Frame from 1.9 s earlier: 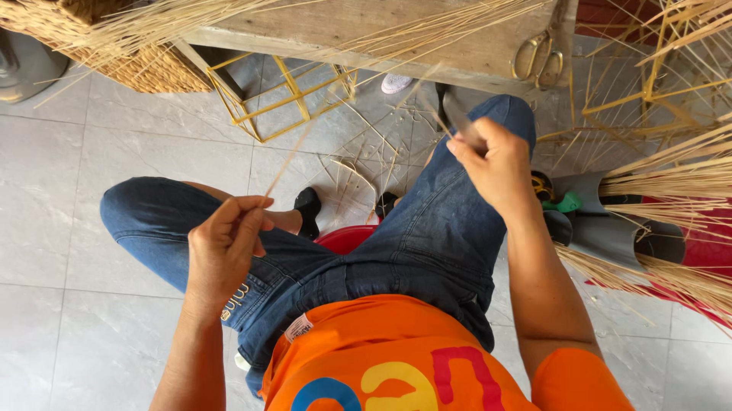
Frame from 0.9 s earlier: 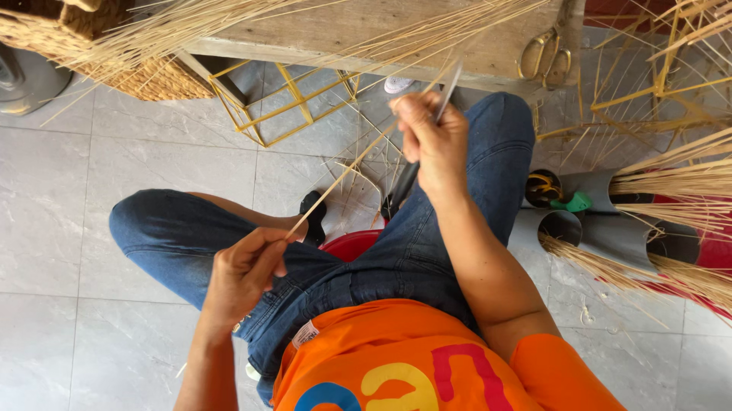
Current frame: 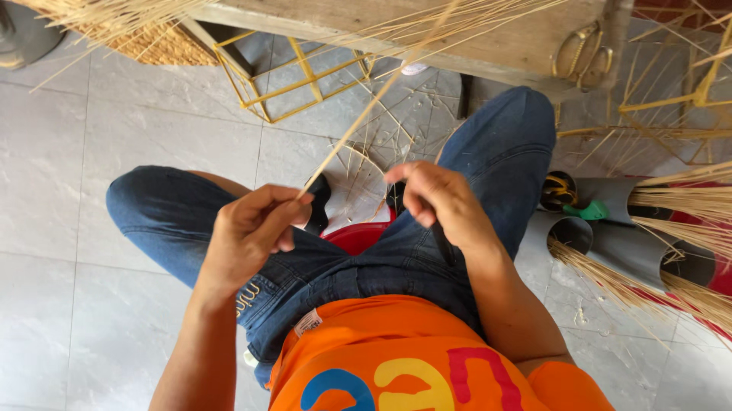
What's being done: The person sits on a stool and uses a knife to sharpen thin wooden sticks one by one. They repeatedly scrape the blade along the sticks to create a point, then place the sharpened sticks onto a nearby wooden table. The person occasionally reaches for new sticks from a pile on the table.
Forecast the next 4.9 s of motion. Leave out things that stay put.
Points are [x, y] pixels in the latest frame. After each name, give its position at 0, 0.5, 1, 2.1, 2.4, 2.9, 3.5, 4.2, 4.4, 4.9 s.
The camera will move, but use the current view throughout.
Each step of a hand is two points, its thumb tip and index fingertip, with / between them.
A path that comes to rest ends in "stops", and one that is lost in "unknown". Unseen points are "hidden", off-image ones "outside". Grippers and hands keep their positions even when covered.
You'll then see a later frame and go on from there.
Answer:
knife with dark handle: [435, 224] [417, 203] [388, 228] [443, 205] [523, 171] [438, 214] [435, 209] [583, 133] [576, 124] [588, 129]
thin wooden stick: [368, 110] [445, 119] [472, 134] [484, 143] [474, 165] [445, 127] [468, 135] [437, 163] [421, 149] [416, 161]
left hand: [295, 205]/[306, 199] [348, 199]/[363, 192] [350, 222]/[357, 214] [327, 257]/[331, 248] [296, 267]/[301, 262] [304, 233]/[311, 233] [303, 252]/[313, 254] [263, 264]/[272, 267] [257, 259]/[265, 262] [241, 263]/[250, 263]
right hand: [428, 167]/[394, 172] [394, 182]/[371, 154] [375, 219]/[361, 206] [444, 184]/[425, 179] [526, 144]/[507, 143] [433, 195]/[414, 148] [425, 180]/[401, 173] [610, 80]/[585, 78] [587, 92]/[569, 62] [612, 80]/[598, 68]

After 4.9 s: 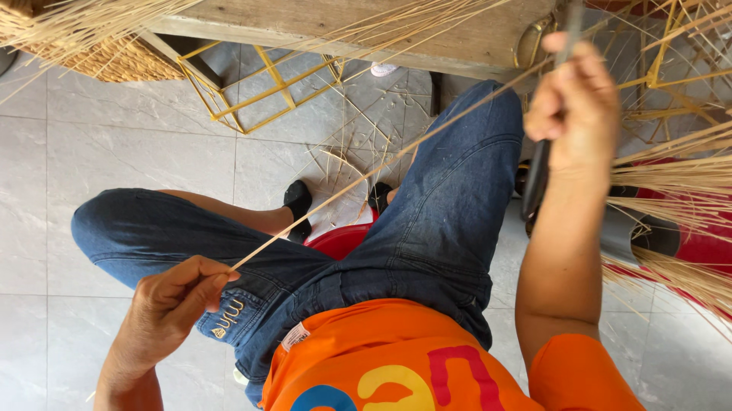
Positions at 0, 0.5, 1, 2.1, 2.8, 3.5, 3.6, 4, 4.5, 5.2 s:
knife with dark handle: [551, 116] [469, 166] [401, 188] [370, 221] [453, 160] [458, 144] [478, 135] [528, 112] [371, 210] [385, 199]
thin wooden stick: [391, 160] [336, 122] [396, 117] [382, 153] [386, 170] [366, 164] [378, 153] [340, 124] [376, 122] [388, 136]
long curved wood shaving: hidden hidden hidden hidden [404, 214] [396, 204] [436, 212] [472, 144] stops
left hand: [223, 277]/[232, 277] [272, 222]/[284, 209] [321, 211]/[333, 204] [332, 217]/[329, 204] [308, 239]/[307, 226] [275, 243]/[274, 235] [264, 246]/[264, 239] [260, 235]/[264, 227] [304, 209]/[316, 207] [311, 226]/[323, 220]
right hand: [569, 69]/[555, 58] [475, 124]/[454, 104] [380, 165]/[358, 132] [352, 206]/[340, 201] [436, 128]/[419, 129] [446, 113]/[433, 103] [475, 95]/[463, 85] [540, 67]/[535, 34] [355, 205]/[331, 168] [365, 182]/[349, 179]

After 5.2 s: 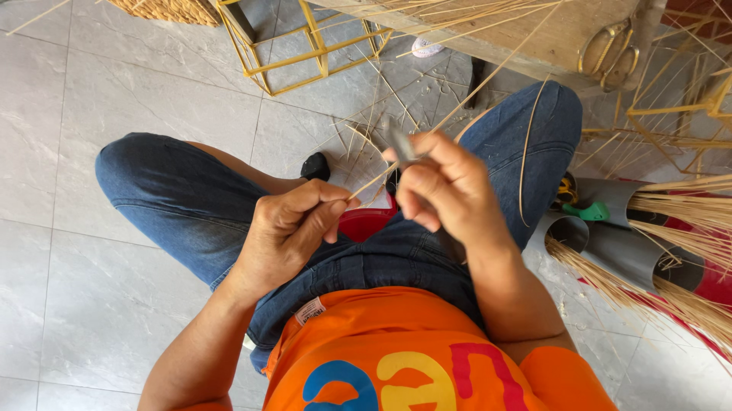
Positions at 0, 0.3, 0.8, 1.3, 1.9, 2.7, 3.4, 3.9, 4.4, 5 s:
knife with dark handle: [423, 190] [473, 165] [414, 192] [538, 138] [531, 190] [435, 190] [444, 164] [422, 187] [396, 212] [432, 186]
thin wooden stick: [440, 123] [449, 132] [435, 129] [316, 173] [325, 115] [319, 146] [415, 128] [437, 127] [444, 126] [450, 128]
long curved wood shaving: [525, 148] [525, 148] [525, 148] [508, 138] [495, 130] hidden hidden hidden hidden hidden
left hand: [342, 205]/[355, 201] [322, 218]/[336, 216] [316, 222]/[328, 222] [264, 216]/[278, 215] [273, 187]/[286, 186] [304, 174]/[319, 167] [328, 199]/[340, 197] [346, 196]/[357, 196] [354, 202]/[360, 200] [334, 223]/[340, 222]
right hand: [407, 169]/[389, 162] [462, 140]/[440, 124] [402, 178]/[383, 166] [551, 96]/[535, 65] [501, 179]/[514, 176] [428, 158]/[412, 141] [430, 146]/[415, 113] [405, 175]/[390, 145] [383, 198]/[366, 178] [431, 165]/[416, 159]

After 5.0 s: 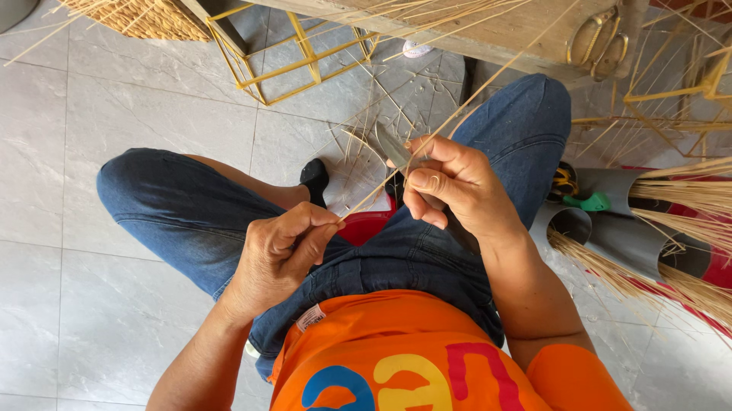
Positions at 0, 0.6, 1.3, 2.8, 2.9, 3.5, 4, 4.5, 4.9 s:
knife with dark handle: [426, 186] [421, 187] [413, 172] [408, 185] [391, 200] [428, 172] [430, 176] [536, 108] [396, 207]
thin wooden stick: [440, 128] [428, 127] [386, 147] [363, 157] [378, 148] [375, 172] [369, 178] [360, 187] [364, 162]
left hand: [331, 228]/[336, 227] [301, 231]/[308, 232] [353, 196]/[359, 174] [334, 191]/[345, 179] [340, 193]/[352, 182] [331, 216]/[343, 211] [323, 225]/[334, 221] [302, 232]/[314, 227] [330, 204]/[343, 201]
right hand: [423, 165]/[408, 160] [422, 167]/[408, 122] [398, 154]/[379, 132] [391, 171]/[376, 133] [377, 185]/[358, 148] [414, 147]/[393, 135] [421, 146]/[400, 140] [536, 70]/[518, 71] [388, 191]/[365, 153]

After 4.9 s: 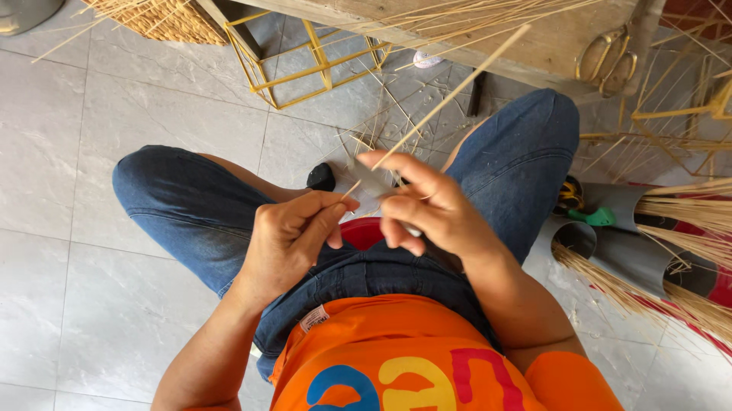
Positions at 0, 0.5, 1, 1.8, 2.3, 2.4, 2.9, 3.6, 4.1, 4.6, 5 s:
knife with dark handle: [403, 213] [398, 204] [451, 184] [420, 194] [468, 163] [488, 160] [398, 206] [376, 209] [386, 206] [466, 165] [483, 163]
thin wooden stick: [373, 169] [366, 184] [359, 199] [351, 204] [348, 210] [347, 213] [356, 182] [364, 174] [357, 189] [337, 218] [307, 213]
left hand: [338, 208]/[350, 206] [343, 211]/[353, 208] [337, 220]/[349, 218] [333, 223]/[344, 220] [332, 228]/[343, 222] [323, 227]/[335, 220] [333, 210]/[343, 198] [340, 197]/[344, 200] [337, 209]/[342, 211] [320, 232]/[326, 235] [295, 224]/[303, 227]
right hand: [395, 198]/[374, 160] [385, 189]/[366, 177] [444, 146]/[424, 138] [412, 169]/[391, 157] [461, 138]/[441, 128] [486, 118]/[467, 111] [391, 193]/[369, 157] [361, 199]/[340, 178] [376, 189]/[359, 181] [459, 136]/[441, 127] [480, 133]/[461, 114]

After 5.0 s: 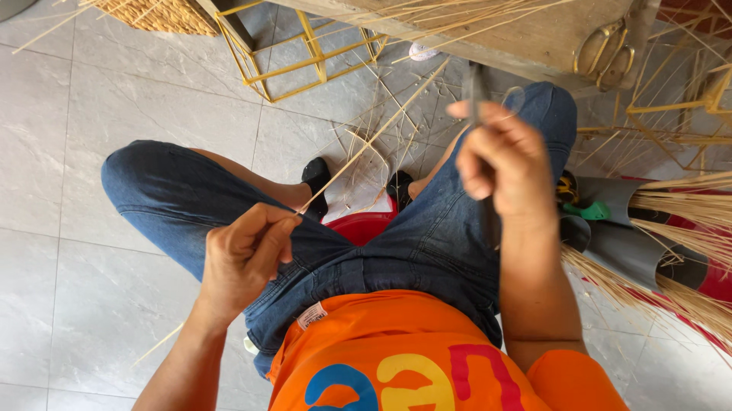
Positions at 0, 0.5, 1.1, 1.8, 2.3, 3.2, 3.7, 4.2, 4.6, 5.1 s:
knife with dark handle: [482, 158] [399, 198] [531, 129] [456, 164] [387, 212] [407, 206] [488, 157] [427, 166] [526, 96] [426, 174]
thin wooden stick: [303, 209] [337, 197] [303, 198] [331, 187] [374, 162] [367, 173] [336, 197] [338, 166] [381, 120] [339, 53]
left hand: [291, 220]/[299, 222] [327, 208]/[329, 213] [289, 217]/[296, 220] [304, 206]/[307, 202] [343, 185]/[345, 181] [339, 194]/[339, 193] [314, 208]/[318, 205] [367, 148]/[370, 140] [331, 145]/[330, 141] [335, 65]/[342, 51]
right hand: [479, 128]/[460, 108] [378, 183]/[362, 173] [537, 89]/[525, 65] [454, 131]/[440, 105] [374, 197]/[356, 162] [398, 188]/[384, 148] [496, 121]/[482, 104] [419, 130]/[404, 112] [545, 44]/[530, 52] [419, 128]/[403, 144]

